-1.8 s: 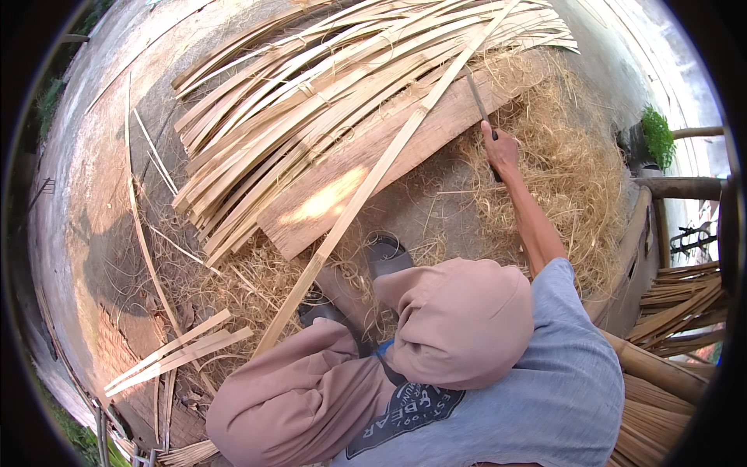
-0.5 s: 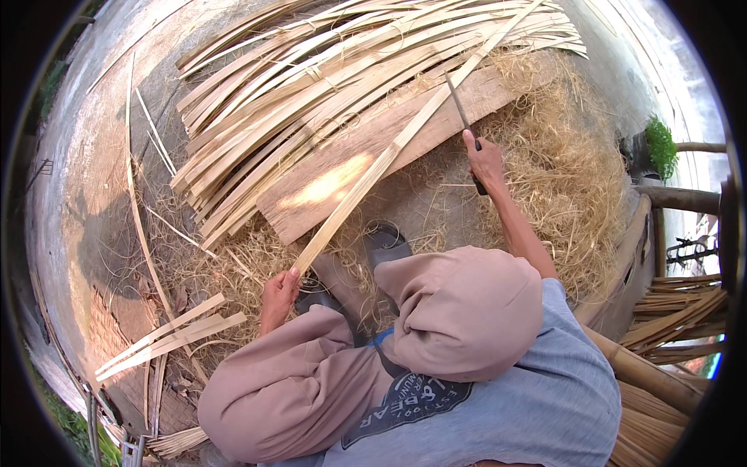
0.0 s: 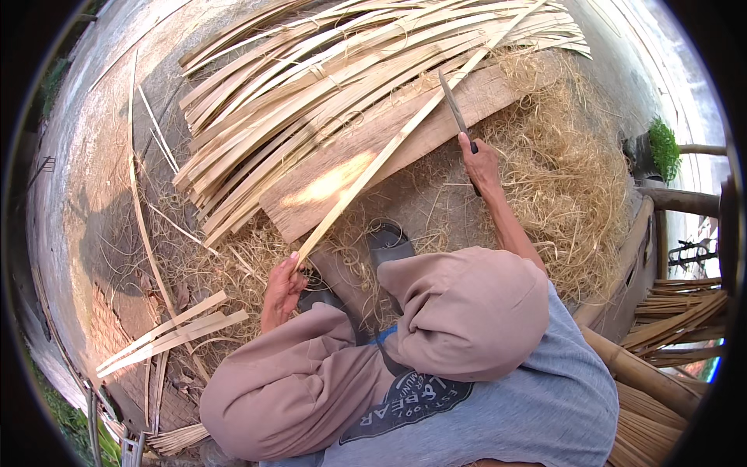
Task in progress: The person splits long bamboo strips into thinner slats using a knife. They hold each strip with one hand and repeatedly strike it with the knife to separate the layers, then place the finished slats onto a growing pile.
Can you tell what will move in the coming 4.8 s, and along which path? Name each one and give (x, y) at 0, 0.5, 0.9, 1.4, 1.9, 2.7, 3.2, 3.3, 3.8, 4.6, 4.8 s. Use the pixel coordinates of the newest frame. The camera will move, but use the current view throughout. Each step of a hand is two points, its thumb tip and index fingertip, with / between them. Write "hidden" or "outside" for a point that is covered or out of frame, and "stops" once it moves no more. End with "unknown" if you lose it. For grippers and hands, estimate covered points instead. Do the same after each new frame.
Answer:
large knife with black handle: (462, 128) (484, 112) (431, 169) (407, 189) (406, 180) (389, 201) (400, 169) (391, 182) (397, 175) (334, 286) (360, 196)
long bamboo strip: (403, 135) (378, 155) (384, 144) (387, 141) (403, 125) (409, 120) (425, 101) (427, 102) (425, 103) (420, 103) (426, 102)
left hand: (291, 254)/(299, 268) (241, 313)/(246, 322) (265, 277)/(268, 290) (267, 276)/(269, 291) (280, 255)/(281, 271) (284, 188)/(268, 181) (457, 139)/(419, 109) (461, 140)/(424, 108) (457, 138)/(422, 107) (450, 127)/(421, 109) (441, 106)/(419, 100)
right hand: (444, 146)/(458, 165) (478, 112)/(483, 136) (429, 175)/(426, 194) (416, 191)/(419, 212) (401, 201)/(403, 221) (403, 217)/(406, 227) (399, 209)/(399, 203) (402, 210)/(402, 199) (390, 235)/(388, 223) (383, 221)/(385, 214) (374, 235)/(373, 221)

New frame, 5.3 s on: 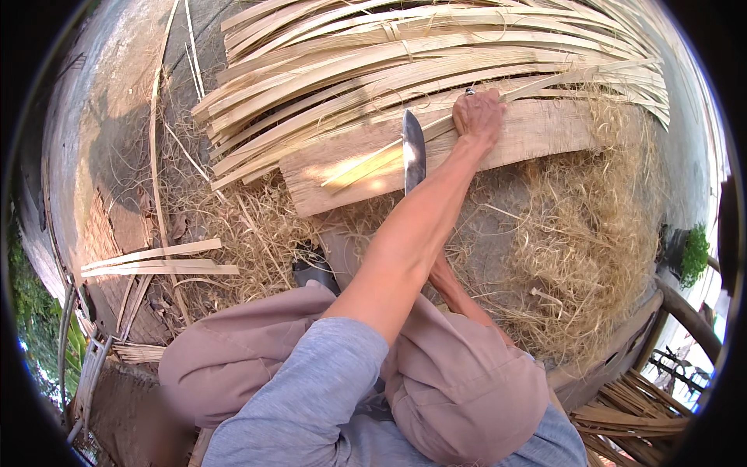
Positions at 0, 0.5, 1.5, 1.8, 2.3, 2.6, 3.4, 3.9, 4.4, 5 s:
large knife with black handle: (414, 167) (418, 157) (408, 151) (319, 247) (399, 176) (389, 171) (391, 146) (308, 244) (310, 266) (376, 187)
long bamboo strip: (481, 105) (487, 104) (474, 99) (468, 100) (468, 107) (460, 105) (460, 102) (452, 103) (454, 104) (449, 114)
left hand: (505, 107)/(493, 114) (505, 108)/(486, 115) (498, 99)/(493, 90) (490, 99)/(483, 99) (487, 107)/(476, 95) (482, 105)/(474, 94) (480, 100)/(470, 107) (476, 97)/(469, 101) (475, 100)/(470, 104) (469, 105)/(472, 105)
right hand: (404, 217)/(408, 208) (402, 212)/(406, 204) (406, 208)/(407, 206) (378, 225)/(382, 217) (415, 210)/(410, 215) (405, 213)/(405, 216) (396, 205)/(394, 206) (327, 256)/(336, 243) (346, 264)/(350, 247) (384, 243)/(387, 220)

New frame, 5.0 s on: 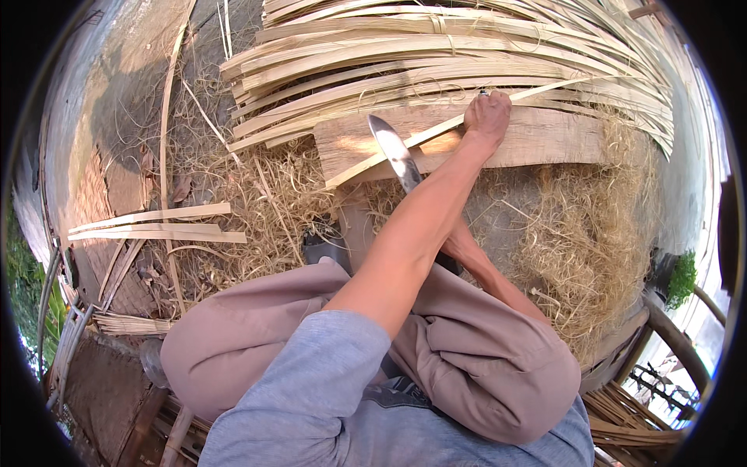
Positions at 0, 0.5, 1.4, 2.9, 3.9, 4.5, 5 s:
large knife with black handle: (404, 169) (343, 238) (358, 184) (464, 199) (488, 152) (414, 206) (509, 150)
long bamboo strip: (479, 111) (480, 111) (481, 105) (512, 96) (508, 132) (491, 139) (489, 135)
left hand: (499, 106)/(501, 107) (498, 106)/(502, 108) (508, 103)/(495, 105) (484, 75)/(474, 57) (369, 207)/(354, 229) (354, 197)/(340, 226) (310, 213)/(294, 241)
right hand: (406, 225)/(409, 203) (372, 235)/(378, 227) (380, 213)/(389, 199) (464, 212)/(465, 216) (479, 188)/(489, 202) (435, 221)/(453, 226) (496, 179)/(506, 200)

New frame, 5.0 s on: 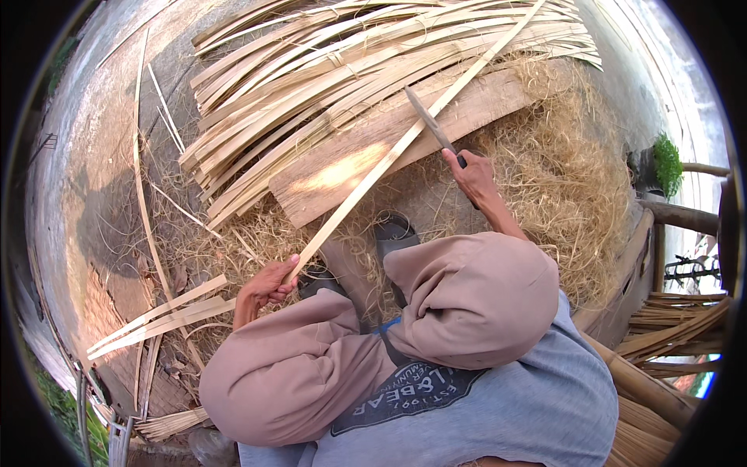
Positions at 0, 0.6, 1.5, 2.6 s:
large knife with black handle: (439, 134) (358, 230) (400, 161) (463, 124)
left hand: (294, 259)/(289, 287) (300, 255)/(294, 281) (314, 245)/(303, 257) (289, 236)/(300, 242)
right hand: (438, 164)/(457, 178) (389, 221)/(412, 221) (424, 182)/(445, 191) (461, 128)/(472, 157)

